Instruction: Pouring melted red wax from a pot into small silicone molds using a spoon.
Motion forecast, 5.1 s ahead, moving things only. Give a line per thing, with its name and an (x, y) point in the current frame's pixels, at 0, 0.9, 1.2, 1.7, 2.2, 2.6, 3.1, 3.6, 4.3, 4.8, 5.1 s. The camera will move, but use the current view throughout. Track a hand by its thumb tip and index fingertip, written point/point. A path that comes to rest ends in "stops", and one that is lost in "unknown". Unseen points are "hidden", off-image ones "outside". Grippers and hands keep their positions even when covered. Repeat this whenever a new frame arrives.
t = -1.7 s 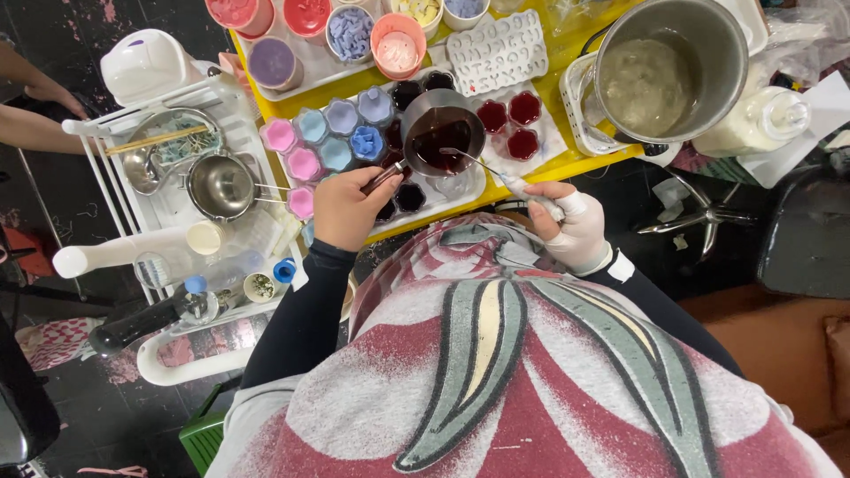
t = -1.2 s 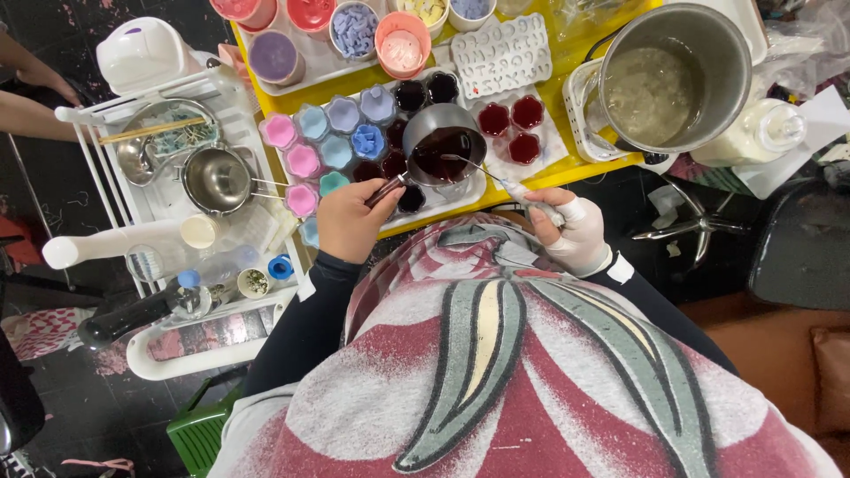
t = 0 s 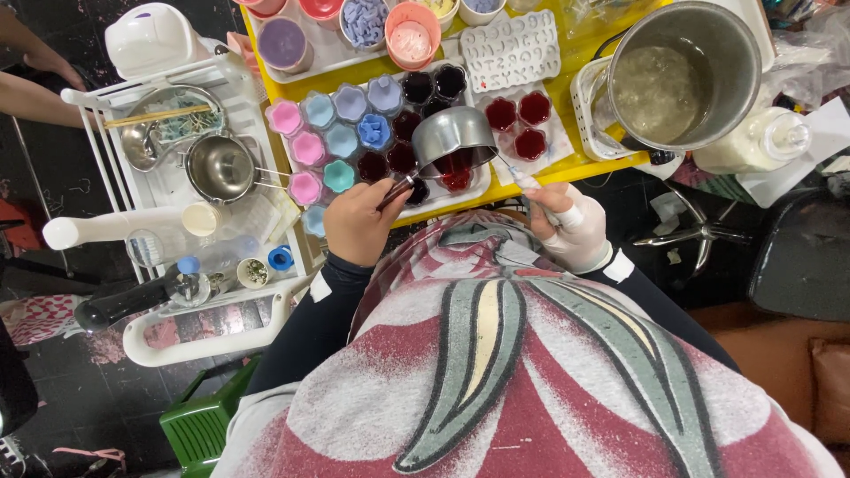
metal spoon with white handle: (521, 179) (517, 177) (519, 173) (526, 168) (523, 167) (511, 165) (512, 165) (510, 165) (508, 180) (507, 181) (509, 167)
right hand: (530, 209)/(530, 193) (528, 208)/(527, 193) (530, 199)/(526, 180) (539, 192)/(535, 171) (536, 190)/(529, 167) (527, 186)/(515, 165) (529, 186)/(519, 167) (530, 187)/(517, 166) (532, 200)/(517, 179) (530, 199)/(513, 180) (527, 187)/(514, 164)

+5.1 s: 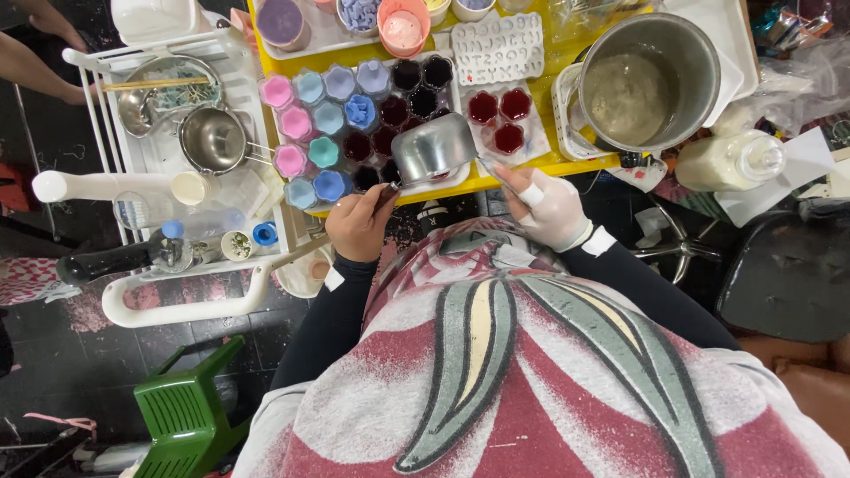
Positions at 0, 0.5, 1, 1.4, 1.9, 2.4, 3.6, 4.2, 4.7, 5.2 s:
metal spoon with white handle: (490, 169) (492, 171) (493, 185) (489, 188) (490, 182) (499, 182) (497, 179) (496, 182) (490, 185) (497, 174)
right hand: (507, 190)/(495, 166) (507, 199)/(494, 175) (513, 207)/(499, 184) (510, 211)/(493, 186) (508, 209)/(492, 183) (516, 195)/(508, 178) (515, 183)/(501, 173) (511, 188)/(500, 177) (506, 214)/(487, 197) (518, 180)/(504, 172)

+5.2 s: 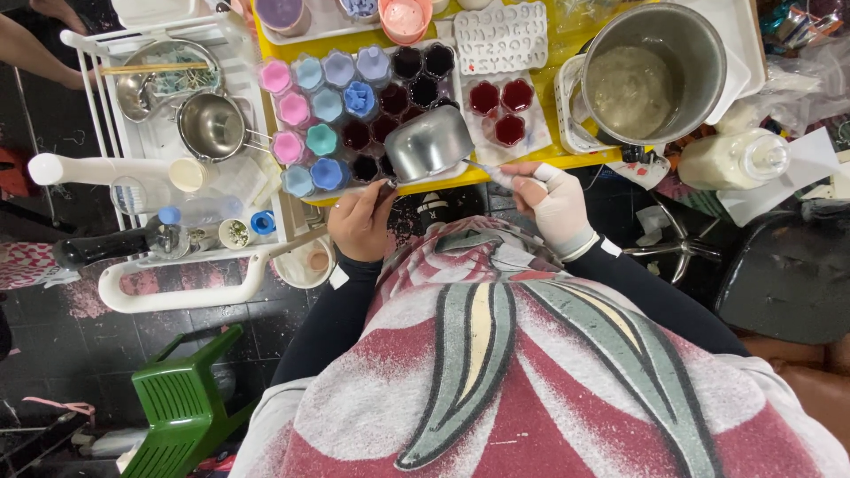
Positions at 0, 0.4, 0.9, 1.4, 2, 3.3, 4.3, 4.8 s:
small steel saucepan with dark handle: (426, 143) (427, 142) (421, 141) (407, 129) (414, 132) (433, 148) (427, 139) (420, 137)
metal spoon with white handle: (495, 174) (497, 177) (496, 177) (492, 183) (473, 171) (483, 172) (489, 178) (488, 183)
right hand: (516, 181)/(502, 172) (518, 181)/(504, 174) (516, 184)/(503, 176) (508, 214)/(492, 197) (495, 189)/(479, 167) (504, 194)/(486, 167) (509, 202)/(495, 174) (506, 206)/(495, 178)

